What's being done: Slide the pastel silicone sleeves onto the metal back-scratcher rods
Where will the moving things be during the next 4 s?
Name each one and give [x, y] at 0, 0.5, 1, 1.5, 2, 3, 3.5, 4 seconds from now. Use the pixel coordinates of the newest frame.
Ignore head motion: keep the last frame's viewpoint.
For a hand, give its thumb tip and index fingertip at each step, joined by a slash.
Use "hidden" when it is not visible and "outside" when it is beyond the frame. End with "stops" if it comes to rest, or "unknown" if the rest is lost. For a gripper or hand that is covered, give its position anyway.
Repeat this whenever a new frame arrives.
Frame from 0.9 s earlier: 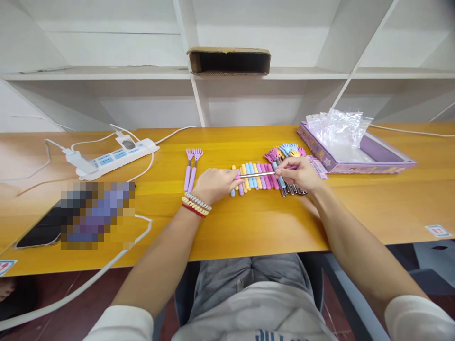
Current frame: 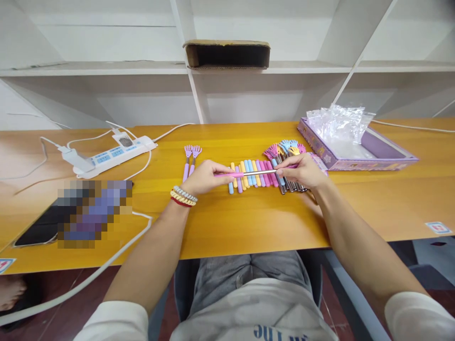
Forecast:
pink-claw metal back scratcher: [266, 171] [263, 174] [263, 175] [258, 174] [256, 157] [189, 152] [187, 157] [187, 157]
pink silicone sleeve: [236, 176] [238, 177] [243, 179] [238, 177] [236, 174] [200, 175] [186, 176] [186, 176]
right hand: [276, 173]/[275, 171] [267, 177]/[266, 176] [265, 177]/[265, 177] [270, 173]/[265, 172] [279, 157]/[273, 158] [290, 151]/[288, 158] [285, 160]/[285, 164] [281, 163]/[284, 168]

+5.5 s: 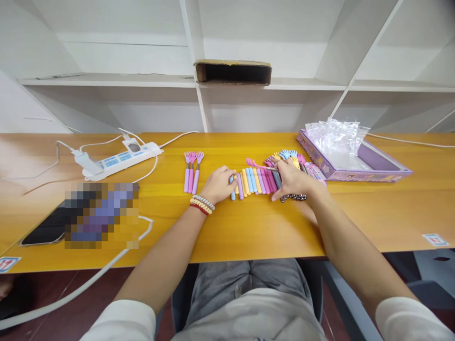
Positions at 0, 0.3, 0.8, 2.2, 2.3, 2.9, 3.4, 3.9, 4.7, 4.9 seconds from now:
pink-claw metal back scratcher: [269, 168] [263, 172] [262, 172] [306, 171] [306, 172] [301, 172] [299, 176] [302, 176] [275, 164] [274, 170]
left hand: [237, 179]/[238, 176] [235, 176]/[235, 174] [235, 177]/[235, 175] [244, 180]/[244, 177] [244, 180]/[244, 178] [246, 182]/[247, 178] [245, 177]/[250, 170] [244, 183]/[250, 180] [244, 178]/[243, 176] [243, 179]/[241, 180]
right hand: [273, 200]/[271, 171] [272, 201]/[267, 176] [272, 200]/[270, 179] [297, 157]/[277, 171] [297, 157]/[276, 173] [281, 161]/[275, 172] [276, 165]/[272, 183] [273, 171]/[275, 189] [301, 152]/[290, 160] [285, 160]/[291, 155]

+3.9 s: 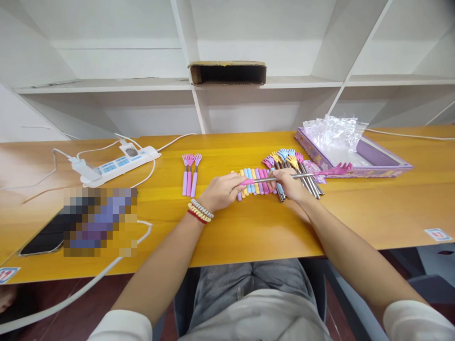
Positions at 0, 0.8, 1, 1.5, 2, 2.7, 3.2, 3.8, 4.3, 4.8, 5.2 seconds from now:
pink-claw metal back scratcher: [300, 175] [272, 164] [272, 170] [260, 181] [259, 188] [260, 191] [262, 188] [199, 142] [207, 165] stops
pink silicone sleeve: [244, 183] [240, 176] [235, 180] [225, 183] [229, 189] [242, 191] [240, 190] [192, 158] [205, 173] stops
left hand: [243, 185]/[249, 181] [242, 179]/[242, 177] [241, 181]/[240, 182] [230, 185]/[228, 183] [235, 190]/[234, 189] [247, 193]/[245, 193] [252, 193]/[250, 193] [197, 157]/[200, 163] [206, 176]/[202, 177] stops
right hand: [271, 171]/[273, 189] [298, 151]/[288, 159] [283, 160]/[289, 154] [267, 181]/[270, 183] [266, 191]/[265, 190] [259, 192]/[262, 194] [269, 172]/[270, 185] [286, 158]/[274, 165] [277, 163]/[271, 172] [276, 165]/[274, 174] [281, 161]/[277, 171]

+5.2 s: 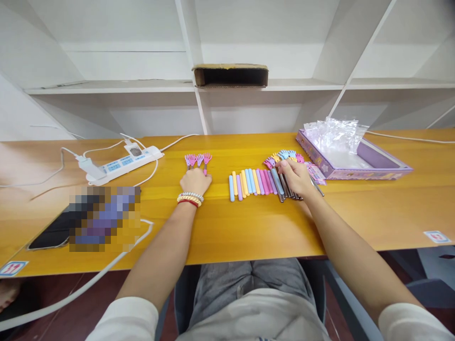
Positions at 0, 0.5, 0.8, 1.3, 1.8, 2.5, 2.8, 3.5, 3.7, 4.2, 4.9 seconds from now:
yellow-claw metal back scratcher: hidden [297, 172] [299, 174] [303, 176] [300, 173] [294, 174] [294, 173] [271, 187] [270, 187] [296, 174] [290, 167]
yellow silicone sleeve: [235, 183] [235, 183] [235, 183] [235, 183] [235, 183] [235, 184] [235, 173] [263, 192] [261, 199] [243, 181] [248, 185]
blue silicone sleeve: [231, 189] [231, 189] [231, 189] [231, 189] [231, 189] [231, 189] [231, 189] [231, 189] [221, 187] [211, 187] [206, 187]
left hand: [208, 176]/[202, 177] [205, 175]/[196, 171] [207, 175]/[199, 171] [215, 174]/[210, 166] [235, 184]/[234, 169] [236, 195]/[239, 172] [238, 186]/[234, 160] [273, 203]/[266, 168] [266, 187]/[266, 178] [253, 180]/[256, 179] [254, 184]/[252, 184]
right hand: [282, 162]/[277, 172] [293, 164]/[293, 168] [297, 165]/[298, 164] [295, 167]/[297, 172] [298, 156]/[293, 163] [290, 159]/[290, 170] [292, 154]/[289, 164] [260, 174]/[270, 178] [258, 177]/[270, 179] [311, 146]/[296, 168] [292, 155]/[289, 165]

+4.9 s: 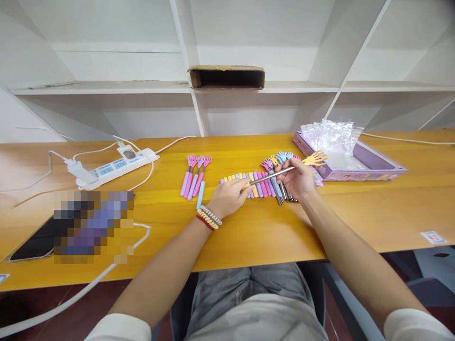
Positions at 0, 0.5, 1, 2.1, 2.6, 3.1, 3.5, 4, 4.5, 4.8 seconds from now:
yellow-claw metal back scratcher: [288, 170] [284, 171] [269, 171] [263, 187] [260, 189] [265, 189] [256, 175] [183, 165] [186, 165] [186, 168]
yellow silicone sleeve: [245, 188] [240, 188] [233, 181] [234, 192] [241, 192] [244, 194] [232, 182] hidden hidden hidden
left hand: [251, 187]/[250, 187] [248, 188]/[249, 182] [240, 182]/[240, 180] [241, 193]/[237, 199] [242, 194]/[240, 197] [243, 196]/[241, 197] [239, 186]/[239, 184] [183, 171]/[180, 176] [187, 171]/[183, 177] [197, 167]/[193, 166]
right hand: [290, 157]/[287, 168] [285, 162]/[277, 172] [292, 156]/[289, 164] [262, 187]/[262, 186] [255, 188]/[256, 189] [255, 189]/[256, 190] [261, 177]/[257, 171] [271, 170]/[270, 166] [281, 164]/[279, 170] [294, 163]/[293, 168]

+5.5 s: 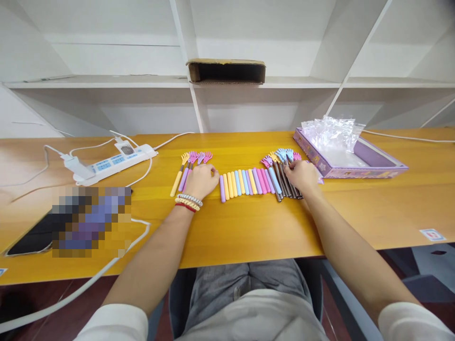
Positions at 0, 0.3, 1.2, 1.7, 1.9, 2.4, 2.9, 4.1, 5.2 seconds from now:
blue-claw metal back scratcher: [294, 166] [292, 164] [280, 163] [279, 161] [283, 158] [288, 160] [286, 162] [282, 168] [261, 175]
blue silicone sleeve: [201, 189] [201, 189] [201, 189] [201, 192] [204, 192] [239, 179] [240, 181] [235, 178] [220, 176]
left hand: [215, 172]/[215, 174] [236, 184]/[232, 170] [246, 200]/[242, 171] [206, 183]/[199, 181] [208, 181]/[202, 182] [242, 183]/[243, 179] [242, 184]/[243, 181] [241, 181]/[243, 177] [229, 177]/[227, 176]
right hand: [287, 167]/[290, 170] [290, 163]/[291, 167] [273, 170]/[281, 174] [275, 163]/[280, 173] [278, 159]/[284, 172] [285, 155]/[279, 167] [282, 157]/[275, 165] [274, 169]/[266, 168] [277, 176]/[275, 177]

